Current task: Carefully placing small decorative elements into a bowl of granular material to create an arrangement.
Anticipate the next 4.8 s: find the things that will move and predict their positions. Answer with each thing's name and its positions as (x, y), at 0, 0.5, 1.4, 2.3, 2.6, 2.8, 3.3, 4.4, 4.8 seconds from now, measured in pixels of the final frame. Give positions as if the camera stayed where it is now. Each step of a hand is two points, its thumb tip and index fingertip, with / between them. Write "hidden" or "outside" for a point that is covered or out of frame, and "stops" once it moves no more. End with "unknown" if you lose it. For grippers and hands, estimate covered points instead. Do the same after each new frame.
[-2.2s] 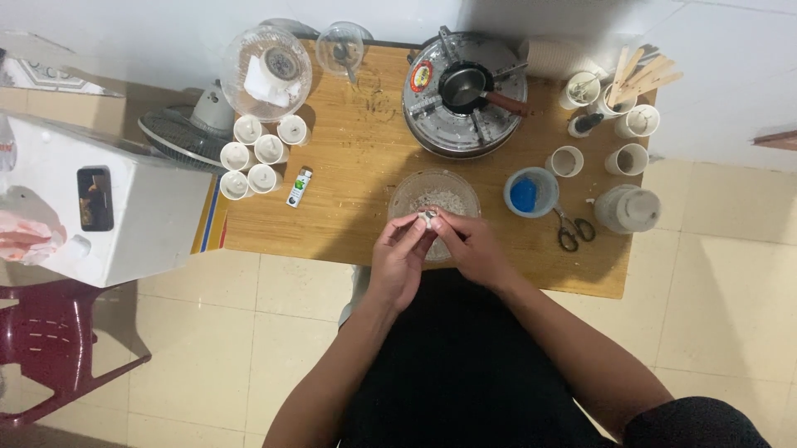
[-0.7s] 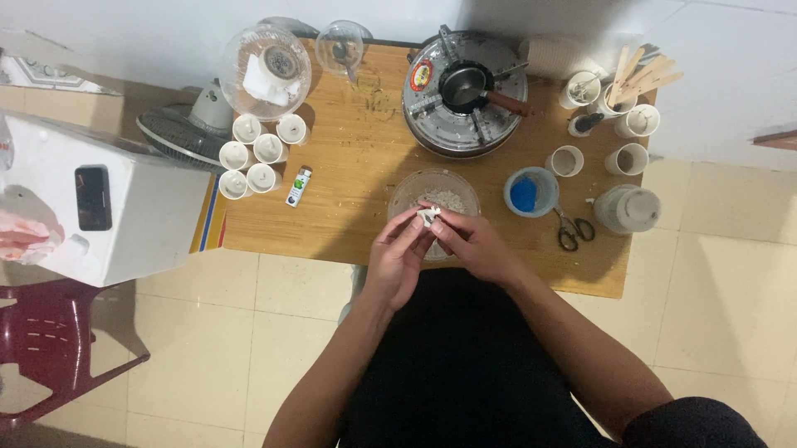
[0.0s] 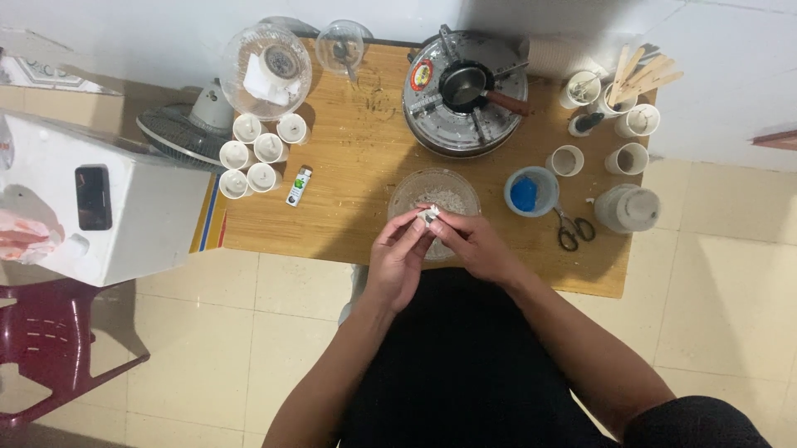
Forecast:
right hand: (427, 218)/(413, 197) (432, 216)/(411, 204) (430, 216)/(414, 195) (433, 214)/(422, 227) (432, 214)/(419, 195) (427, 214)/(416, 195) (427, 213)/(417, 196) (427, 210)/(419, 229) (429, 223)/(409, 215)

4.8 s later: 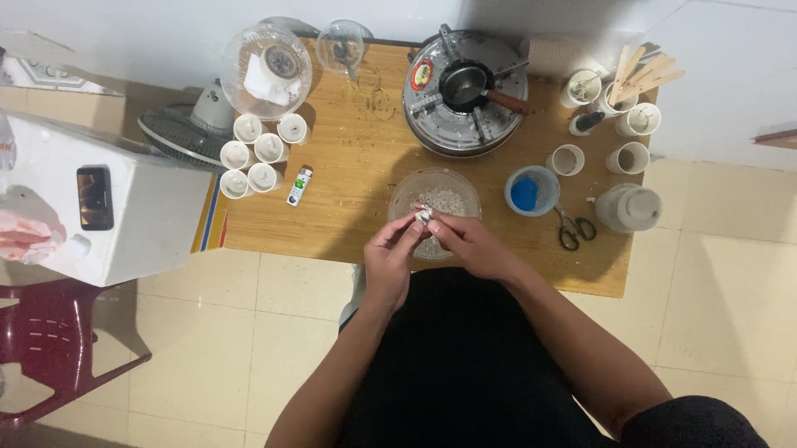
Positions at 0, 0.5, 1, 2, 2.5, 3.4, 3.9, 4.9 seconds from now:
right hand: (430, 222)/(410, 215) (429, 217)/(413, 205) (429, 219)/(415, 202) (426, 208)/(412, 220) (432, 215)/(418, 229) (430, 219)/(411, 228) (430, 219)/(421, 241) (428, 214)/(419, 239)

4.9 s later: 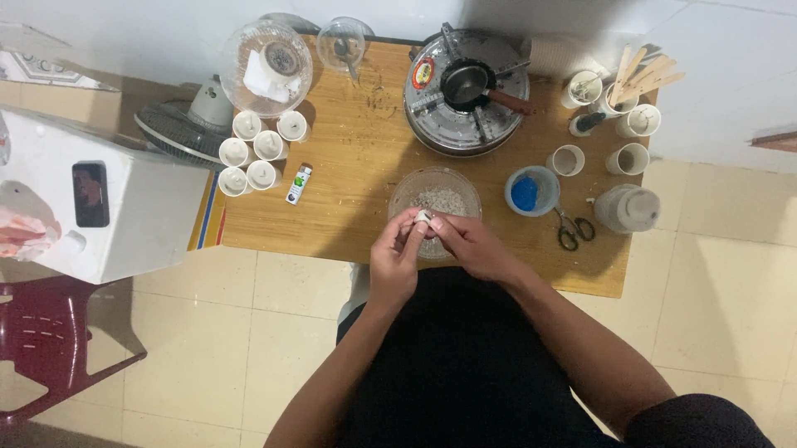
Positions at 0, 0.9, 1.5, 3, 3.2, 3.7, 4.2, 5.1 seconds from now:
right hand: (430, 213)/(420, 238) (429, 214)/(411, 217) (428, 215)/(407, 213) (423, 217)/(426, 245) (428, 218)/(419, 238) (424, 213)/(416, 236) (426, 210)/(425, 240) (423, 223)/(407, 196)

